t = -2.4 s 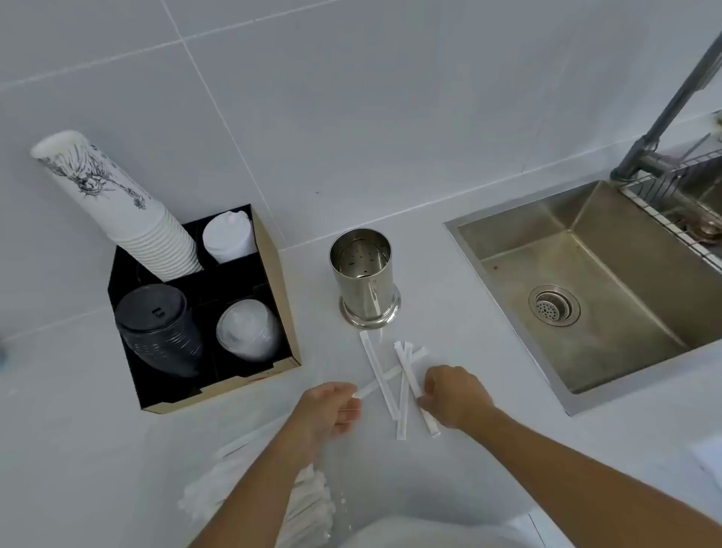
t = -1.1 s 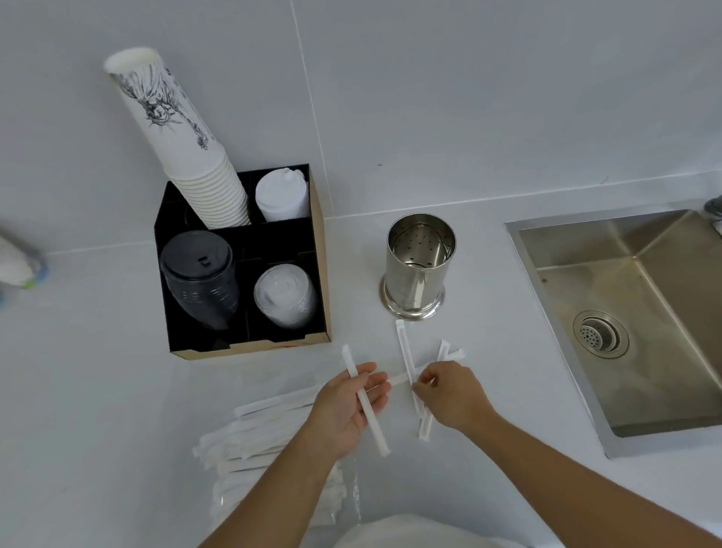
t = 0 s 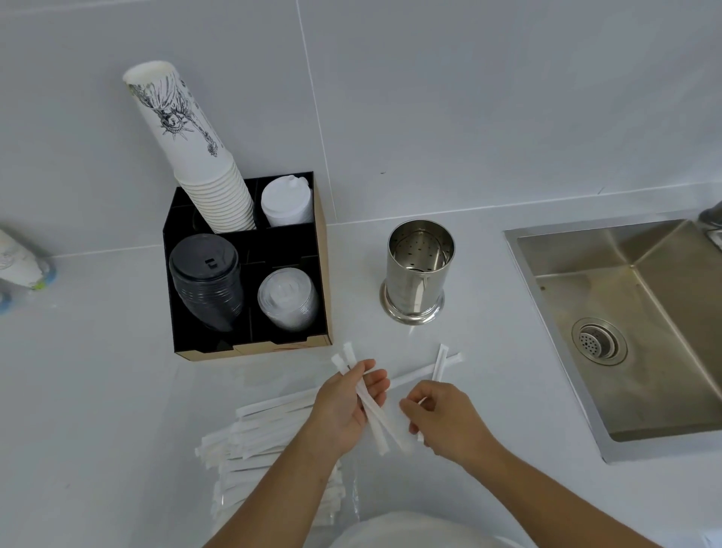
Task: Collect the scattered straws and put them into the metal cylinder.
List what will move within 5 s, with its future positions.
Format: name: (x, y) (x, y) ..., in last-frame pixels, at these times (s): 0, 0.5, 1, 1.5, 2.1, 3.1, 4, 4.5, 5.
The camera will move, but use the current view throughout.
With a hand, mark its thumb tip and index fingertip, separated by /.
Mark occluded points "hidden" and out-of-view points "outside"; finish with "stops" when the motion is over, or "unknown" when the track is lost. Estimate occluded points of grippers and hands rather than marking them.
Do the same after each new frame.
white paper-wrapped straw: (367, 399) (358, 409) (367, 406) (361, 411) (349, 414) (379, 406) (412, 292) (419, 207) (411, 232)
white paper-wrapped straw: (371, 403) (356, 414) (371, 413) (365, 416) (352, 416) (379, 406) (413, 292) (420, 207) (412, 232)
white paper-wrapped straw: (431, 392) (436, 394) (396, 399) (360, 412) (347, 415) (379, 405) (411, 292) (418, 208) (410, 233)
white paper-wrapped straw: (423, 372) (423, 372) (423, 372) (411, 374) (418, 386) (381, 404) (411, 291) (417, 208) (409, 233)
left hand: (366, 365)/(378, 367) (355, 365)/(371, 369) (347, 350)/(381, 365) (341, 355)/(372, 367) (341, 360)/(360, 367) (374, 361)/(379, 359) (423, 265)/(425, 272) (432, 191)/(434, 195) (421, 238)/(423, 240)
right hand: (400, 401)/(404, 416) (440, 393)/(442, 400) (395, 395)/(401, 402) (412, 367)/(407, 367) (447, 384)/(432, 382) (397, 403)/(401, 403) (424, 318)/(435, 332) (422, 232)/(445, 244) (418, 254)/(416, 259)

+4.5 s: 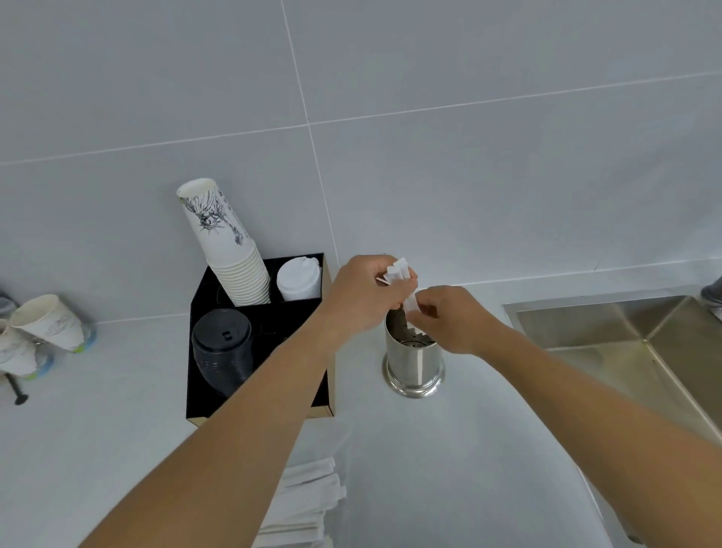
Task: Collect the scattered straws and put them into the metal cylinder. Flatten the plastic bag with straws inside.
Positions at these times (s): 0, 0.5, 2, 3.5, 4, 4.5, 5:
white paper-wrapped straw: (405, 292) (402, 311) hidden hidden hidden hidden hidden
white paper-wrapped straw: (405, 292) (402, 311) hidden hidden hidden hidden hidden
white paper-wrapped straw: (405, 292) (402, 311) hidden hidden hidden hidden hidden
white paper-wrapped straw: (405, 292) (402, 311) hidden hidden hidden hidden hidden
clear plastic bag: (307, 492) (307, 492) (307, 492) (326, 530) (423, 519) (454, 519) (461, 516)
bunch of paper-wrapped straws: (300, 506) (300, 506) (300, 506) (313, 542) (419, 542) (454, 539) (451, 522)
left hand: (413, 280)/(415, 283) (410, 317)/(411, 320) (174, 496)/(187, 494) (190, 524)/(196, 547) (303, 498)/(300, 529) (338, 508)/(329, 481) outside/(363, 493)
right hand: (411, 312)/(430, 324) (410, 331)/(409, 335) (380, 404)/(370, 409) (378, 499)/(374, 516) (497, 505)/(497, 523) (537, 506)/(539, 495) (422, 523)/(423, 486)

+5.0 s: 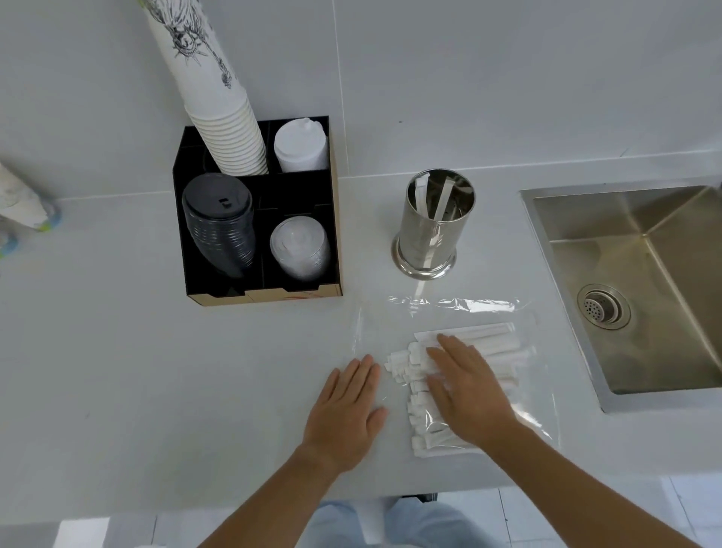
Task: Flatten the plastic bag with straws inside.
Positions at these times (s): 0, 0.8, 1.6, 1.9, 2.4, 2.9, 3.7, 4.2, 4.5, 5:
clear plastic bag: (451, 382) (463, 393) (465, 391) (465, 389) (465, 390) (458, 391) (453, 399) (455, 398) (457, 398) (460, 401)
left hand: (382, 404)/(375, 361) (371, 404)/(374, 393) (362, 319)/(363, 322) (360, 317)/(360, 321) (382, 318)/(368, 327) (333, 338)/(348, 340) (333, 390)/(314, 362) (352, 437)/(340, 429) (375, 457)/(364, 443) (387, 472)/(383, 464)
right hand: (434, 382)/(434, 354) (390, 367)/(404, 327) (377, 377)/(397, 339) (376, 374)/(396, 337) (376, 374)/(395, 337) (388, 368)/(397, 336) (387, 368)/(395, 333) (428, 337)/(420, 316) (459, 320)/(442, 291) (454, 308)/(460, 313)

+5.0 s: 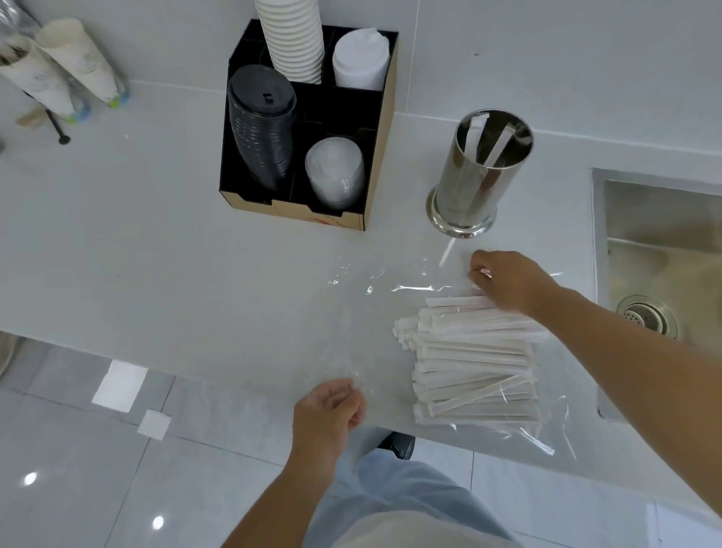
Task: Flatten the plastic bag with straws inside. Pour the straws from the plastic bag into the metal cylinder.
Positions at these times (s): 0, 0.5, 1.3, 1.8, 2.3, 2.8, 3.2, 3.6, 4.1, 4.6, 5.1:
clear plastic bag: (449, 356) (435, 329) (378, 191) (380, 22) outside outside outside outside hidden outside outside
bunch of paper-wrapped straws: (474, 362) (467, 346) (418, 241) (375, 116) (410, 56) (472, 104) (590, 40) (718, 24) outside outside outside
left hand: (359, 398)/(357, 391) (346, 360)/(354, 365) (294, 216)/(301, 220) (248, 64)/(305, 67) outside outside outside outside (429, 23)/(482, 14) (642, 45)/(696, 62) (642, 80)/(681, 109)
right hand: (474, 269)/(478, 276) (486, 260)/(497, 267) (505, 68)/(516, 101) unknown

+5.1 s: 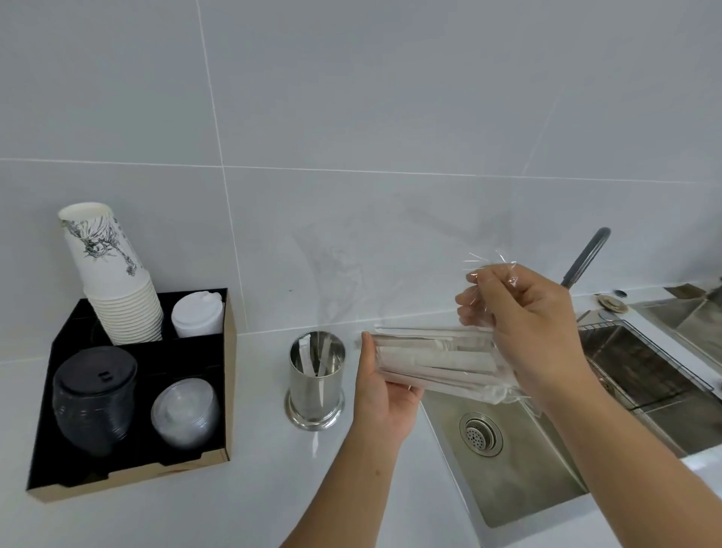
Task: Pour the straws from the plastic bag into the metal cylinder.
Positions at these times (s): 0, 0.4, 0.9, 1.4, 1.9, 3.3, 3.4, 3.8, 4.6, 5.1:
clear plastic bag: (412, 299) (390, 291) (367, 273) (332, 268) (325, 271) (335, 263) (340, 264) (335, 243) (446, 211) (433, 264)
bunch of paper-wrapped straws: (442, 364) (420, 354) (390, 341) (350, 338) (334, 335) (326, 343) (326, 343) (313, 352) stops
left hand: (376, 328)/(404, 329) (364, 332)/(388, 333) (355, 336)/(379, 339) (340, 334)/(369, 340) (332, 327)/(349, 324) (326, 335)/(356, 337) (327, 335)/(356, 335) (329, 341)/(353, 337) (376, 325)/(381, 323) (307, 300)/(311, 301)
right hand: (481, 272)/(466, 281) (446, 256)/(434, 267) (414, 240)/(404, 251) (356, 223)/(350, 239) (344, 258)/(344, 221) (362, 247)/(359, 260) (365, 244)/(361, 256) (381, 212)/(377, 220) (527, 179)/(531, 198) (522, 202)/(523, 220)

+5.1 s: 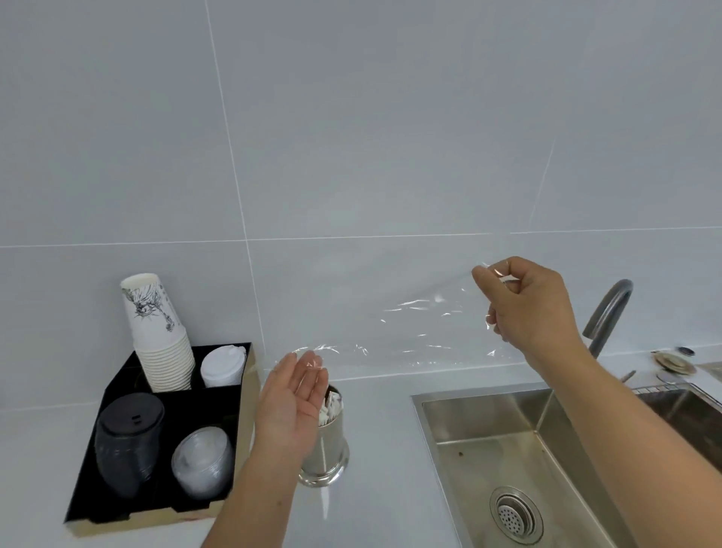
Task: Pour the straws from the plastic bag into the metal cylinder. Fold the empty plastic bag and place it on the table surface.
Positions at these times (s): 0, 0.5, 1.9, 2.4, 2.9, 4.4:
clear plastic bag: (400, 322) (296, 353) outside outside outside outside
left hand: (297, 355)/(300, 356) (162, 387)/(173, 382) outside outside outside outside
right hand: (477, 265)/(481, 280) (384, 285)/(381, 286) outside outside outside outside

